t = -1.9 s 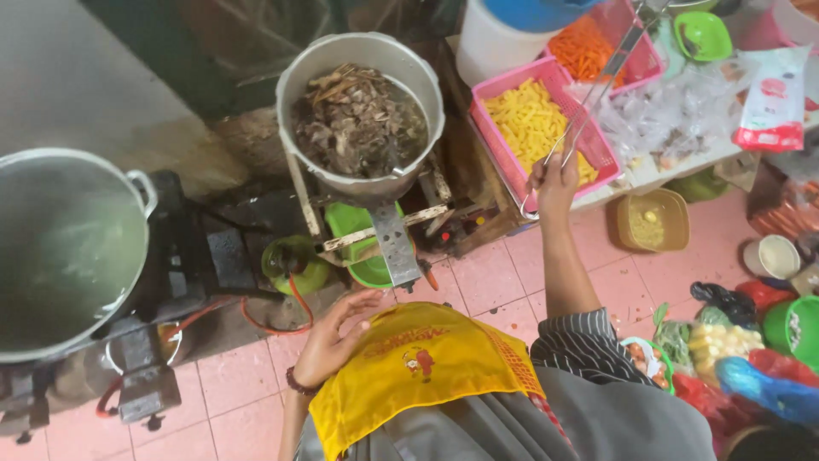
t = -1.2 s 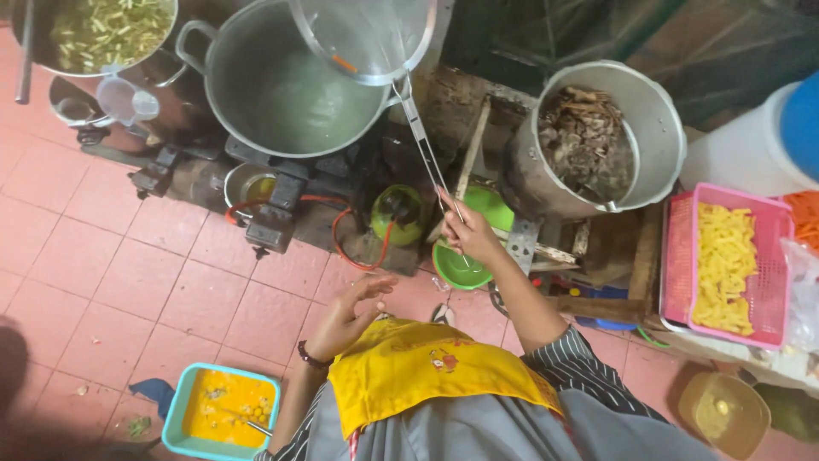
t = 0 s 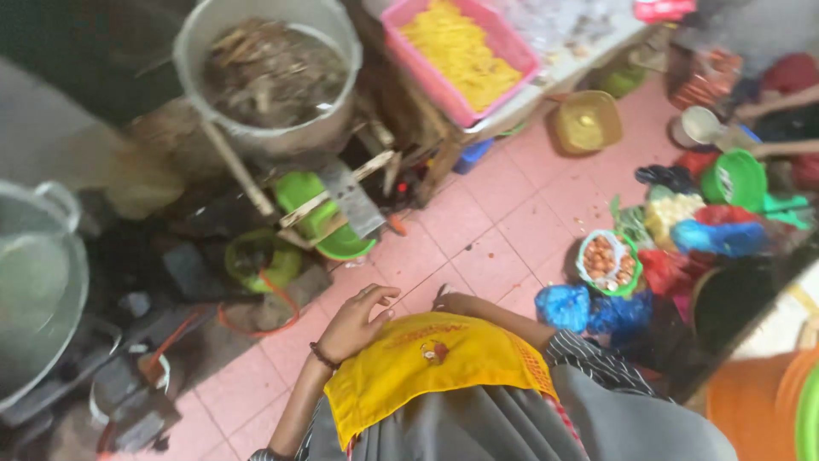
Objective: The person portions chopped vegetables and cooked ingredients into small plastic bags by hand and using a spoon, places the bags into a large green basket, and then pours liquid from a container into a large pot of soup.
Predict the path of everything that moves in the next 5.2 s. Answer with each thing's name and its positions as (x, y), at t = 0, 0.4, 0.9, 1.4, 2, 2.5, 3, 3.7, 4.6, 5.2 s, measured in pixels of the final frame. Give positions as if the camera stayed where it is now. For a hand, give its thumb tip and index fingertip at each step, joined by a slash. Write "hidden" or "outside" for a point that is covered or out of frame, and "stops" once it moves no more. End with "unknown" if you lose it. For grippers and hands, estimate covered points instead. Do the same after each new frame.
left hand: (390, 315)/(400, 294) (578, 283)/(570, 277) (588, 191)/(582, 188) (588, 47)/(583, 44) (550, 10)/(544, 3) outside outside outside outside outside
right hand: (430, 313)/(428, 311) (544, 289)/(542, 280) (553, 231)/(549, 225) (596, 60)/(589, 58) outside outside outside outside outside outside

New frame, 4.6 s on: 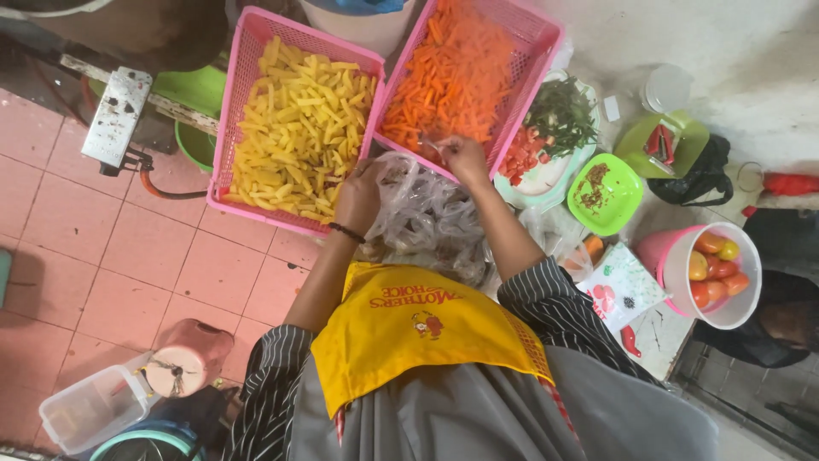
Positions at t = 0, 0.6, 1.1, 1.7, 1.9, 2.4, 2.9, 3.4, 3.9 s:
scalloped metal spoon: (429, 141) (452, 134) (453, 132) (461, 165) (459, 162) (460, 153) (412, 175) (421, 164) (475, 158)
left hand: (372, 181)/(387, 165) (374, 176)/(386, 154) (374, 175)/(381, 155) (368, 180)/(379, 152) (369, 181)/(379, 153) (377, 179)/(380, 150) (374, 184)/(384, 150) (378, 179)/(382, 146) (362, 215)/(350, 196)
right hand: (441, 153)/(436, 146) (470, 154)/(465, 148) (473, 161)/(470, 155) (484, 187)/(479, 179) (483, 184)/(478, 177) (490, 183)/(485, 175) (444, 191)/(442, 190) (457, 196)/(449, 190) (498, 158)/(493, 163)

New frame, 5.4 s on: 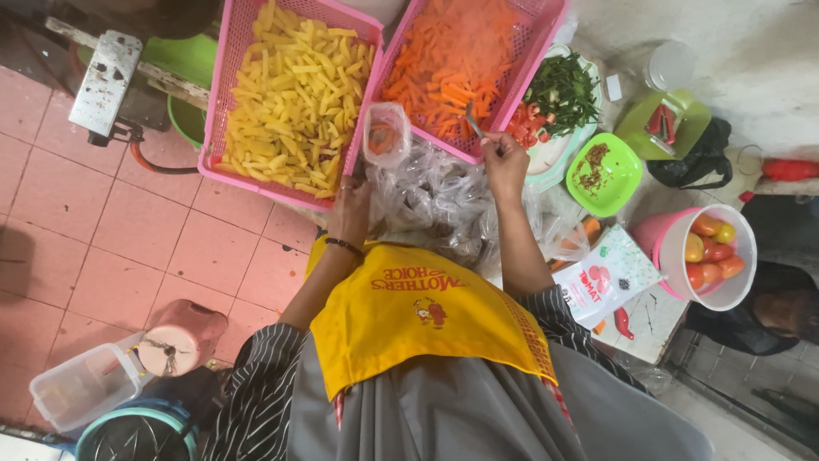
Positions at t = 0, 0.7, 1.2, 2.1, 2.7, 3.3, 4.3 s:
scalloped metal spoon: (468, 115) (473, 126) (440, 177) (441, 158) (452, 132) (452, 132) (450, 126)
small clear plastic food bag: (371, 199) (363, 203) (363, 194) (352, 193) (352, 200) stops
small clear plastic food bag: hidden hidden hidden hidden hidden (461, 184) (445, 174)
small clear plastic food bag: hidden hidden hidden (482, 222) (555, 210) (563, 239) (563, 243)
left hand: (366, 196)/(372, 187) (347, 183)/(346, 181) (349, 202)/(357, 179) (322, 191)/(332, 173) (428, 234)/(450, 194) (458, 212)/(465, 207) (444, 178)/(440, 159)
right hand: (486, 143)/(483, 136) (497, 159)/(493, 153) (480, 195)/(474, 187) (487, 187)/(479, 180) (557, 229)/(574, 194) (528, 245)/(525, 236) (478, 150)/(489, 139)

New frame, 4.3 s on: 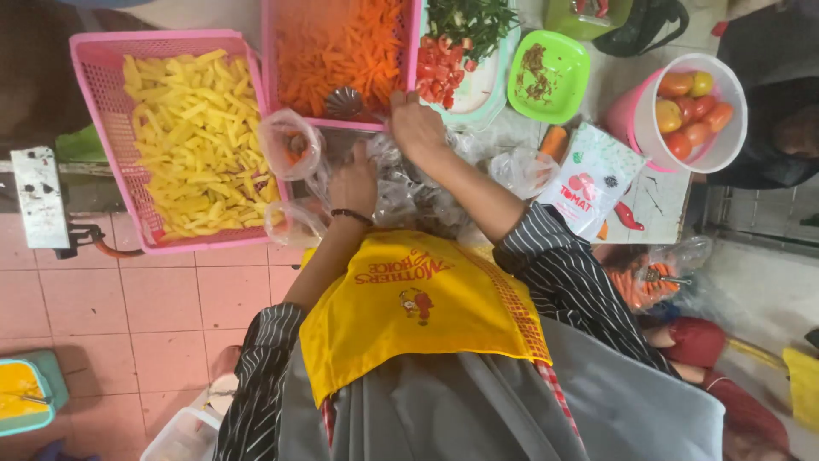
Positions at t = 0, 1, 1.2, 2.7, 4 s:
scalloped metal spoon: (358, 106) (331, 100) (340, 93) (366, 127) (365, 88)
small clear plastic food bag: (372, 159) (365, 164) (367, 158) (352, 154) (353, 148)
small clear plastic food bag: hidden hidden hidden (364, 211) (376, 194)
left hand: (373, 163)/(361, 146) (357, 165)/(356, 161) (352, 167)/(356, 178) (327, 156)/(319, 131) (383, 218)/(372, 171)
right hand: (392, 122)/(399, 105) (350, 112)/(353, 111) (367, 111)/(371, 113) (421, 156)/(403, 145) (394, 107)/(390, 105)

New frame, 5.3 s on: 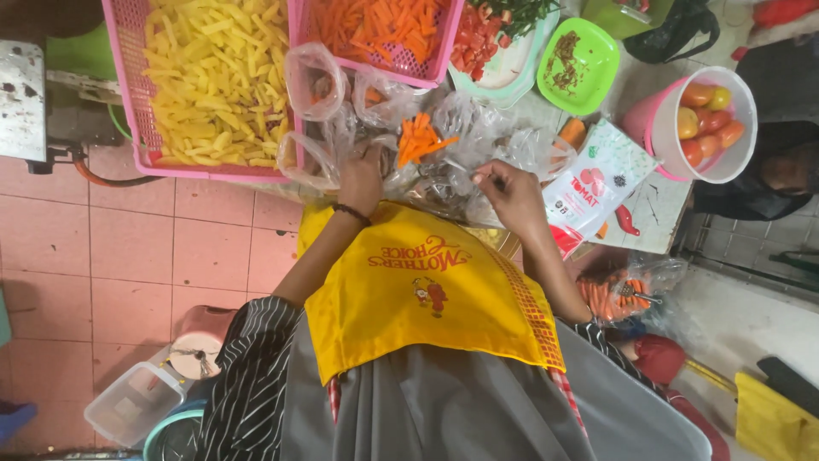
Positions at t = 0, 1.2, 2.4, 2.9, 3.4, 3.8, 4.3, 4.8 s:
scalloped metal spoon: (439, 154) (422, 60) (404, 23) (465, 104) (463, 110) (482, 91) (492, 51) (367, 17)
small clear plastic food bag: (379, 161) (358, 159) stops
small clear plastic food bag: hidden (442, 115) (427, 103) (431, 115) (434, 109) (419, 108) stops
left hand: (375, 160)/(382, 148) (459, 148)/(470, 115) (418, 117)/(428, 95) (408, 122)/(419, 91) (413, 117)/(422, 89) (461, 167)/(469, 129) (443, 160)/(438, 167) (435, 170)/(432, 172)
right hand: (480, 181)/(477, 177) (455, 47)/(462, 49) (434, 54)/(430, 51) (504, 127)/(503, 126) (501, 122)/(499, 132) (533, 94)/(530, 84) (557, 39)/(551, 37) (403, 30)/(399, 30)

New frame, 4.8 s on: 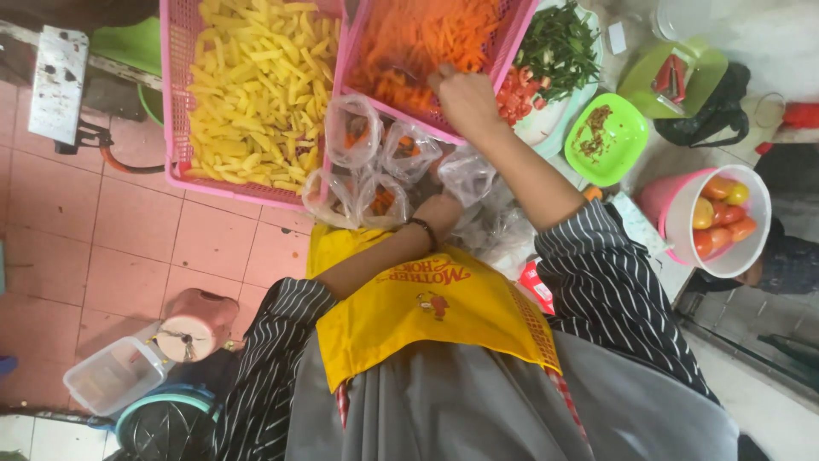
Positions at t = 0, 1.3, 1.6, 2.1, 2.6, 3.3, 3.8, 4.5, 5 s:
scalloped metal spoon: (416, 68) (459, 77) (465, 85) (491, 121) (478, 240) (524, 235) (519, 140) (417, 83) (458, 93)
small clear plastic food bag: (466, 220) (463, 210) (458, 206) (455, 208) (455, 220) (451, 220) (431, 203) (439, 211) (438, 214)
left hand: (454, 213)/(451, 213) (452, 206)/(463, 196) (445, 202)/(452, 191) (444, 206)/(460, 191) (441, 219)/(461, 194) (437, 216)/(451, 202) (460, 225)/(448, 228) (464, 238)/(462, 238) (462, 237)/(463, 228)
right hand: (449, 87)/(445, 85) (480, 109)/(479, 102) (486, 117)/(482, 112) (515, 160)/(512, 152) (501, 263)/(499, 261) (547, 283)/(543, 274) (553, 180)/(552, 167) (432, 95)/(432, 93) (476, 112)/(474, 111)

